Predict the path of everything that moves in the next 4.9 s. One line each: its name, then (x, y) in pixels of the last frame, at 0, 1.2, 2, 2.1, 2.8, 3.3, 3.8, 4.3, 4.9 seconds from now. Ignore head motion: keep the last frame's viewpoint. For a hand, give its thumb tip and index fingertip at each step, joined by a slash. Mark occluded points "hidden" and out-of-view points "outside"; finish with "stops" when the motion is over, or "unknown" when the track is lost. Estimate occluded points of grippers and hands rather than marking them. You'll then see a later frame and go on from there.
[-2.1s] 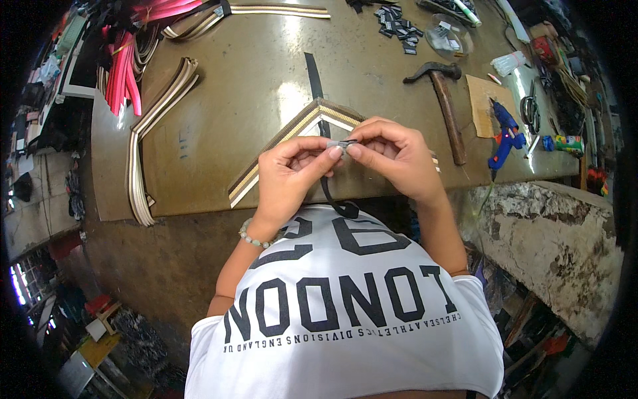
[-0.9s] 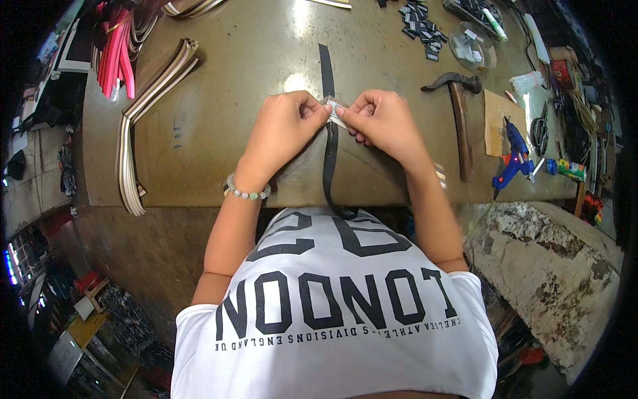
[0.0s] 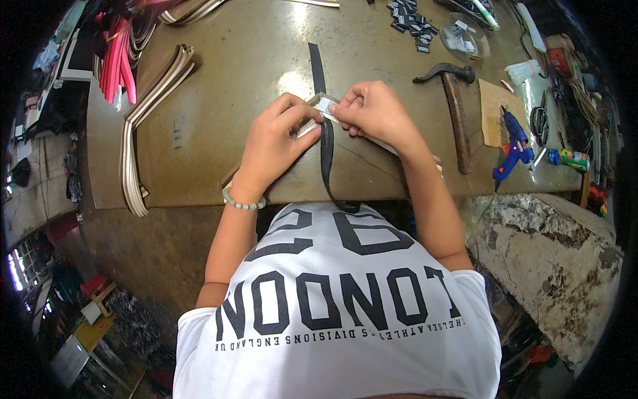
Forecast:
claw hammer with wooden handle: (456, 108) (456, 108) (456, 108) (449, 102) (304, 128) (469, 110) (457, 106) (457, 100) (465, 104)
V-shaped brown striped strap: (321, 104) (320, 114) (310, 131) (306, 131) (303, 129) (304, 127) (304, 61) outside (230, 10)
black ribbon strip: (327, 145) (300, 53) (292, 76) (286, 73) (286, 73) (304, 67) (329, 19) outside outside
small grey fabric label: (326, 107) (312, 135) (312, 135) (312, 135) (312, 135) (316, 130) (321, 74) (259, 21) outside
left hand: (317, 131)/(315, 119) (317, 122)/(317, 103) (300, 130)/(307, 109) (281, 125)/(287, 102) (293, 128)/(278, 112) (295, 134)/(287, 120) (274, 63)/(272, 56) outside (315, 15)/(312, 15)
right hand: (330, 109)/(342, 116) (336, 34)/(334, 19) (421, 111)/(435, 94) (448, 100)/(464, 98) (341, 133)/(359, 136) (467, 116)/(475, 125) (454, 116)/(467, 128) (447, 118)/(463, 130) (450, 110)/(469, 113)

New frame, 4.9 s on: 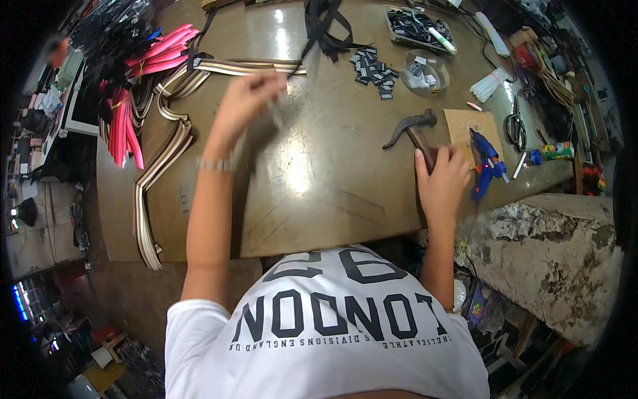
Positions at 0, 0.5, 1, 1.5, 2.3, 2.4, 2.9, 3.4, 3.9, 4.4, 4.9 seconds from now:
blue hot glue gun: (486, 162) (486, 162) (486, 162) (493, 160) (339, 166) (336, 166) (353, 136) (476, 160) stops
black ribbon strip: (297, 66) (320, 158) (296, 151) (293, 159) (298, 159) (298, 158) (294, 159) (287, 155) stops
V-shaped brown striped strap: hidden hidden hidden hidden hidden hidden hidden (137, 189) (136, 179) (137, 225) (281, 165)
left hand: (287, 85)/(286, 83) (302, 230)/(297, 229) (298, 243)/(295, 229) (303, 252)/(297, 236) (307, 254)/(299, 239) (307, 254)/(299, 239) (307, 255)/(299, 233) (139, 182)/(130, 182) (135, 180)/(128, 182) (122, 240)/(111, 232) (273, 170)/(263, 160)
right hand: (418, 148)/(437, 146) (316, 114)/(317, 117) (281, 82)/(295, 72) (495, 171)/(503, 182) (335, 177)/(353, 149) (332, 176)/(350, 148) (370, 149)/(373, 125) (493, 205)/(483, 202) outside outside (292, 174)/(295, 159)

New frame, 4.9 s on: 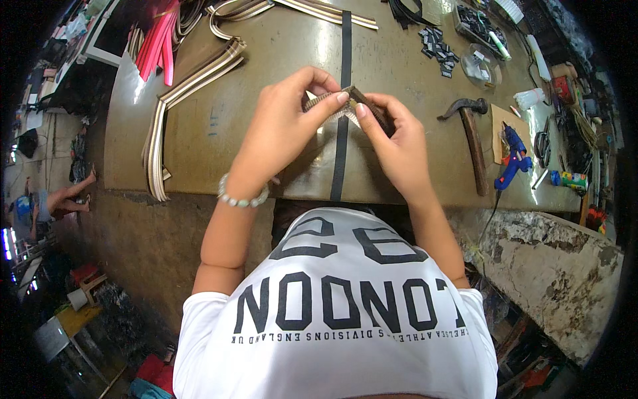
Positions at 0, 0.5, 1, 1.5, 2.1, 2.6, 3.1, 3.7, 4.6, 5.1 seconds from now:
blue hot glue gun: (514, 156) (514, 156) (514, 156) (516, 153) (395, 94) (390, 104) (402, 144) (523, 158) stops
V-shaped brown striped strap: (348, 99) (344, 108) (345, 108) (344, 110) (344, 110) (342, 110) (344, 111) (345, 110) (347, 118) (348, 124)
small black folded tag: hidden hidden hidden hidden hidden hidden hidden hidden (424, 103) (355, 125)
left hand: (342, 100)/(329, 89) (338, 110)/(329, 102) (332, 126)/(336, 113) (327, 132)/(339, 117) (331, 128)/(334, 112) (331, 127)/(335, 111) (330, 127)/(334, 111) (327, 128)/(331, 111) (329, 135)/(334, 117) (330, 177)/(339, 145)
right hand: (359, 110)/(360, 99) (355, 116)/(358, 107) (356, 121)/(352, 109) (496, 157)/(508, 170) (396, 103)/(412, 93) (386, 115)/(406, 103) (416, 146)/(425, 139) (485, 109)/(486, 107) (430, 102)/(428, 98) (358, 129)/(360, 120)

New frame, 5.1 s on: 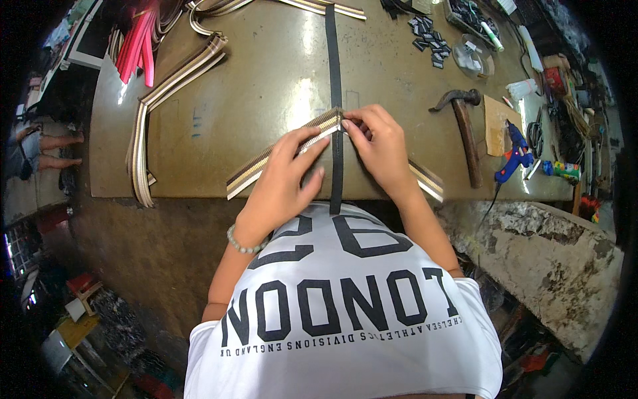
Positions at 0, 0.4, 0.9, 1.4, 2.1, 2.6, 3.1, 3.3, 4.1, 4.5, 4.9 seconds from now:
claw hammer with wooden handle: (466, 129) (466, 129) (466, 129) (466, 129) (466, 129) (466, 129) (462, 121) (381, 130) (456, 107) (462, 114) (462, 114)
black ribbon strip: (336, 103) (336, 104) (336, 102) (336, 100) (334, 86) (334, 86) (337, 83) (337, 83) (332, 62) (365, 61) (344, 69)
V-shaped brown striped strap: (337, 119) (335, 120) (336, 116) (337, 124) (339, 122) (339, 122) (338, 120) (338, 120) (345, 101) (352, 105) (354, 122)
left hand: (319, 174)/(327, 141) (336, 188)/(340, 145) (329, 136)/(325, 127) (336, 128)/(323, 111) (336, 127)/(336, 104) (338, 126)/(339, 104) (318, 121)/(324, 103) (299, 119)/(307, 105) (327, 111)/(326, 119) (348, 116)/(346, 105) (343, 117)/(336, 113)
right hand: (346, 123)/(348, 113) (343, 121)/(346, 111) (346, 125)/(348, 112) (335, 100)/(338, 94) (367, 125)/(354, 105) (371, 152)/(349, 125) (464, 131)/(472, 133) (397, 146)/(407, 151) (447, 115)/(451, 105) (346, 103)/(350, 114) (358, 99)/(358, 70)

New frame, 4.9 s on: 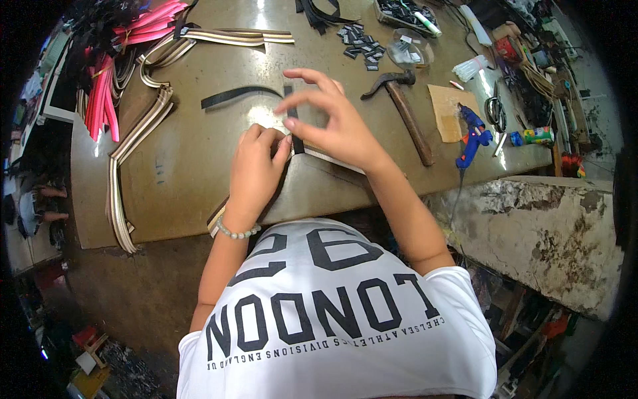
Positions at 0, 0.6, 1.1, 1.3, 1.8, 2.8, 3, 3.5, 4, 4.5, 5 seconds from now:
blue hot glue gun: (474, 135) (474, 135) (474, 135) (474, 135) (474, 135) (474, 135) (474, 135) (476, 129) (338, 113) (328, 148) (459, 116)
black ribbon strip: (279, 96) (279, 83) (278, 117) (286, 96) (285, 88) (307, 175) stops
left hand: (287, 142)/(279, 139) (287, 142)/(281, 138) (287, 142)/(281, 138) (287, 142)/(280, 140) (288, 143)/(280, 141) (288, 146)/(294, 133) (289, 146)/(294, 133) (285, 153)/(288, 141) stops
right hand: (290, 123)/(285, 95) (272, 100)/(282, 80) (292, 142)/(291, 127) (289, 124)/(295, 110) (283, 111)/(283, 87) (319, 173)/(309, 167) (322, 195)/(310, 189) (478, 130)/(487, 137) (344, 118)/(359, 101) (342, 145)/(359, 121) (466, 115)/(465, 121)

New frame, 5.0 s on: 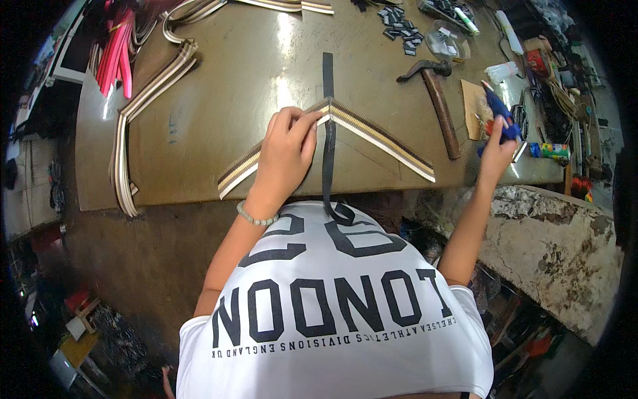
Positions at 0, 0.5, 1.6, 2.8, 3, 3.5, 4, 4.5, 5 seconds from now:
blue hot glue gun: (500, 115) (503, 136) stops
small grey fabric label: hidden hidden (343, 141) (290, 139) (315, 140) (327, 156) (327, 150) (331, 124) (325, 113)
pale label scrap: hidden hidden hidden (231, 114) (107, 142) hidden hidden hidden hidden
left hand: (313, 128)/(318, 115) (312, 129)/(316, 117) (335, 150)/(333, 130) (201, 106)/(199, 111) (112, 122)/(122, 116) (314, 155)/(312, 151) (319, 157)/(316, 145) (321, 127)/(315, 125) (320, 115)/(310, 112)
right hand: (495, 116)/(492, 122) (450, 38)/(460, 45) (364, 135)/(353, 117) (322, 154)/(325, 153) (337, 156)/(337, 153) (329, 161)/(325, 151) (333, 160)/(327, 152) (336, 124)/(334, 124) (329, 111)/(338, 107)

